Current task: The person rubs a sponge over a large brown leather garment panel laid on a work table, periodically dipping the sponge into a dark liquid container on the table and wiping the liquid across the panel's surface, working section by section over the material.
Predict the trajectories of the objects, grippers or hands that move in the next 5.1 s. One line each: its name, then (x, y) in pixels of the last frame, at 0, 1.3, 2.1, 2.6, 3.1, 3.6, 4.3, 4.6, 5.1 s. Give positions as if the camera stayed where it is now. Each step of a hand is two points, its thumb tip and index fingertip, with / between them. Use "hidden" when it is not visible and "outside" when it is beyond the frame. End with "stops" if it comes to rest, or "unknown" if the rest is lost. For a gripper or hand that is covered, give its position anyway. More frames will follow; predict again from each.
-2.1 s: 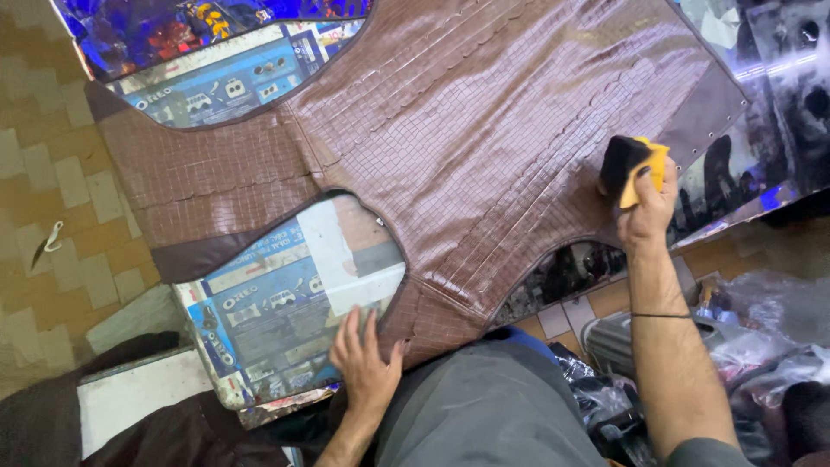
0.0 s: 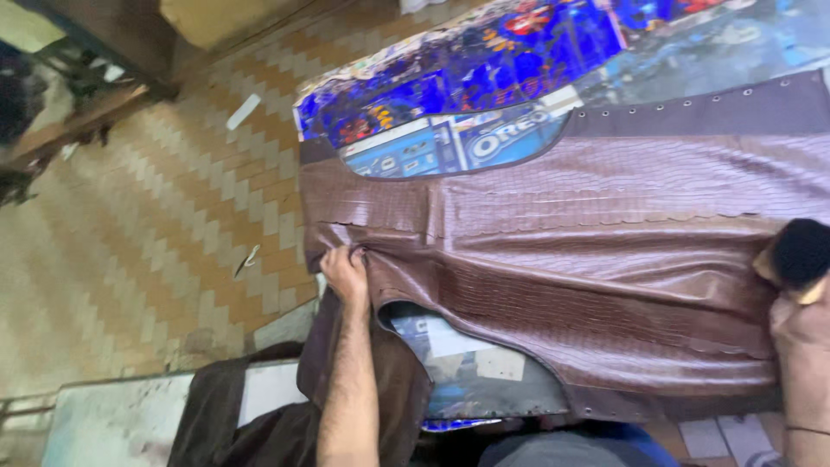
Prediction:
yellow sponge with black-stained face: (795, 257) (629, 143) outside (588, 122) (596, 106) (632, 170) (577, 167) (536, 192) (524, 172)
brown crocodile-pattern leather vest panel: (558, 266) (509, 242) (601, 255) (574, 242) (574, 243) (591, 249) (572, 251) (573, 252) (563, 252)
left hand: (360, 246)/(351, 241) (432, 286)/(404, 267) (502, 341)/(473, 311) (528, 217)/(509, 192) (467, 203)/(457, 179) (542, 174)/(554, 157) (512, 178)/(511, 165) (499, 167)/(500, 152) (473, 151)/(475, 151)
right hand: outside (641, 130)/(638, 111) outside (601, 102)/(588, 86) (609, 86)/(596, 72) (635, 173)/(645, 141) (564, 184)/(562, 165) (550, 191)/(542, 171) (530, 188)/(519, 172)

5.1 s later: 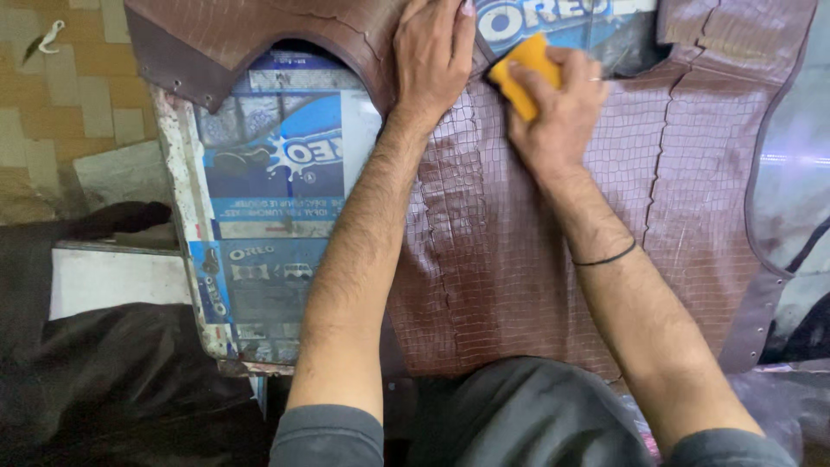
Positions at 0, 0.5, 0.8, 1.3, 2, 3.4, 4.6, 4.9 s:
yellow sponge with black-stained face: (524, 74) (641, 154) (644, 159) (595, 112) (475, 50) (465, 148) (524, 103) (534, 102)
brown crocodile-pattern leather vest panel: (532, 208) (555, 203) (548, 193) (537, 188) (539, 191) (560, 214) (555, 220) (554, 221)
left hand: (468, 7)/(468, 8) (474, 114)/(465, 93) (464, 125)/(435, 94) (425, 111)/(400, 77) (433, 122)/(405, 87) (434, 187)/(429, 161) (436, 191)/(433, 173) (436, 189)/(435, 174)
right hand: (520, 100)/(518, 73) (642, 156)/(663, 134) (661, 169)/(670, 137) (574, 135)/(599, 104) (489, 71)/(467, 60) (475, 152)/(459, 144) (538, 147)/(511, 133) (544, 147)/(514, 139)

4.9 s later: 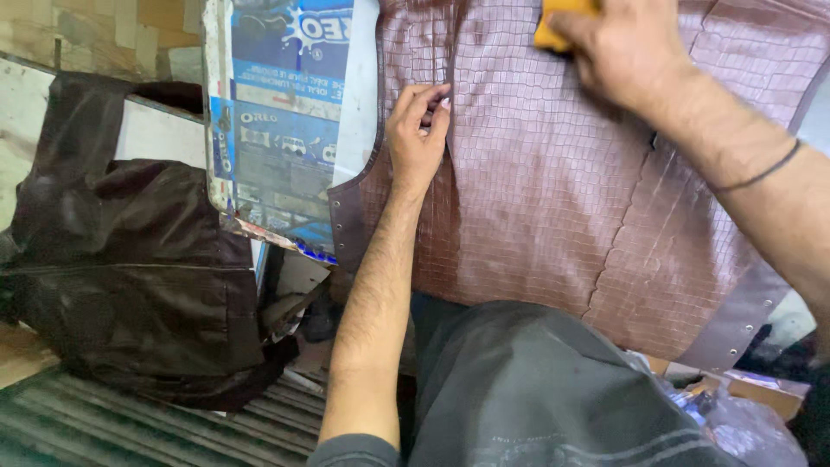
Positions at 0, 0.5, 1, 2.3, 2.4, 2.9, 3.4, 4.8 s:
yellow sponge with black-stained face: (564, 22) (568, 65) (473, 92) (460, 30) (450, 116) (449, 107) (534, 115) (577, 131)
brown crocodile-pattern leather vest panel: (558, 162) (546, 162) (549, 170) (556, 159) (553, 148) (552, 154) (553, 161) (544, 148)
left hand: (445, 104)/(445, 87) (450, 152)/(445, 101) (438, 154)/(409, 116) (429, 157)/(401, 123) (428, 157)/(399, 122) (436, 164)/(409, 127) (425, 220)/(396, 200) (482, 188)/(468, 162)
right hand: (565, 78)/(535, 63) (552, 126)/(531, 108) (473, 146)/(454, 133) (462, 76)/(452, 58) (457, 128)/(447, 107) (462, 139)/(444, 117) (525, 128)/(537, 97) (615, 132)/(583, 98)

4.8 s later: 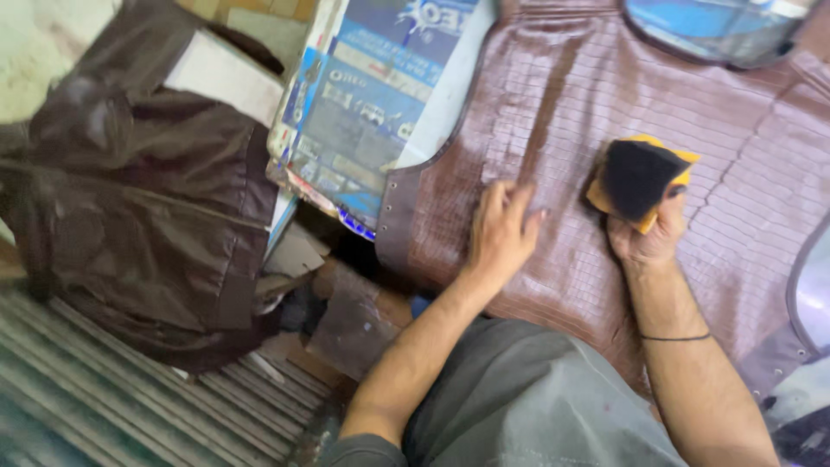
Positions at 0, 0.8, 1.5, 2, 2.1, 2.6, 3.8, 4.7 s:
yellow sponge with black-stained face: (639, 180) (618, 69) (523, 71) (503, 109) (508, 117) (493, 195) (499, 171) (582, 208)
brown crocodile-pattern leather vest panel: (603, 188) (598, 197) (574, 207) (584, 198) (587, 192) (582, 192) (598, 190) (607, 187)
left hand: (531, 211)/(526, 183) (484, 186)/(502, 147) (473, 135)/(451, 78) (478, 142)/(452, 74) (485, 152)/(463, 98) (465, 220)/(419, 169) (475, 260)/(450, 212) (471, 260)/(439, 219)
right hand: (678, 188)/(650, 153) (583, 112)/(591, 83) (521, 103)/(517, 83) (513, 123)/(503, 98) (514, 141)/(500, 113) (505, 176)/(489, 156) (507, 197)/(495, 174) (569, 256)/(552, 237)

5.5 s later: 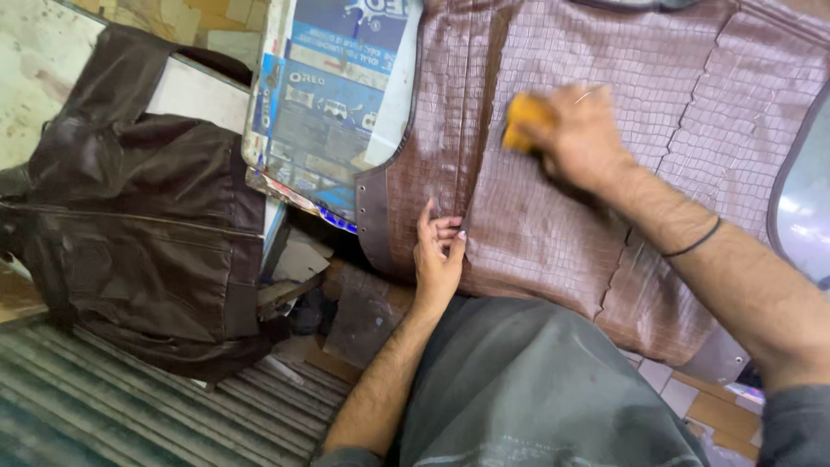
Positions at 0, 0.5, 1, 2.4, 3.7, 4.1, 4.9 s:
yellow sponge with black-stained face: (528, 123) (800, 221) (828, 192) (761, 157) outside (674, 24) (609, 139)
brown crocodile-pattern leather vest panel: (584, 149) (578, 150) (624, 90) (626, 110) (617, 111) (618, 108) (610, 121)
left hand: (462, 234)/(430, 199) (458, 200)/(451, 171) (524, 37)/outside (533, 151)/(541, 115) (509, 150)/(527, 111) (508, 152)/(525, 115) (500, 147)/(517, 112)
right hand: (526, 166)/(507, 147) (799, 226)/outside outside (745, 173)/(792, 146) (730, 49)/(732, 14) (712, 47)/(707, 16) (630, 149)/(623, 126)

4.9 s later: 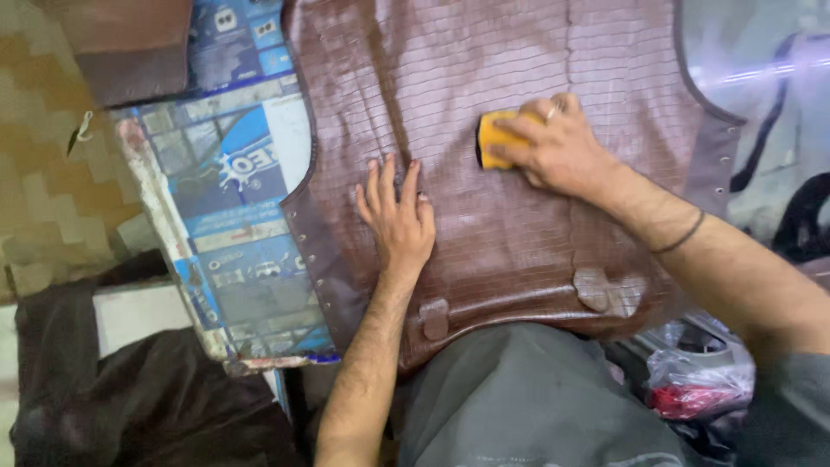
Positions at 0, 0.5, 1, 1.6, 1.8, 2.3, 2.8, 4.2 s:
yellow sponge with black-stained face: (503, 140) outside outside outside outside outside outside (581, 178)
left hand: (420, 199)/(414, 164) (409, 195)/(400, 163) (386, 193)/(380, 168) (382, 188)/(379, 161) (386, 184)/(382, 158) (387, 189)/(385, 160) (390, 186)/(387, 157) (418, 190)/(403, 160)
right hand: (525, 138)/(506, 125) outside outside outside outside outside outside (584, 186)/(590, 156)

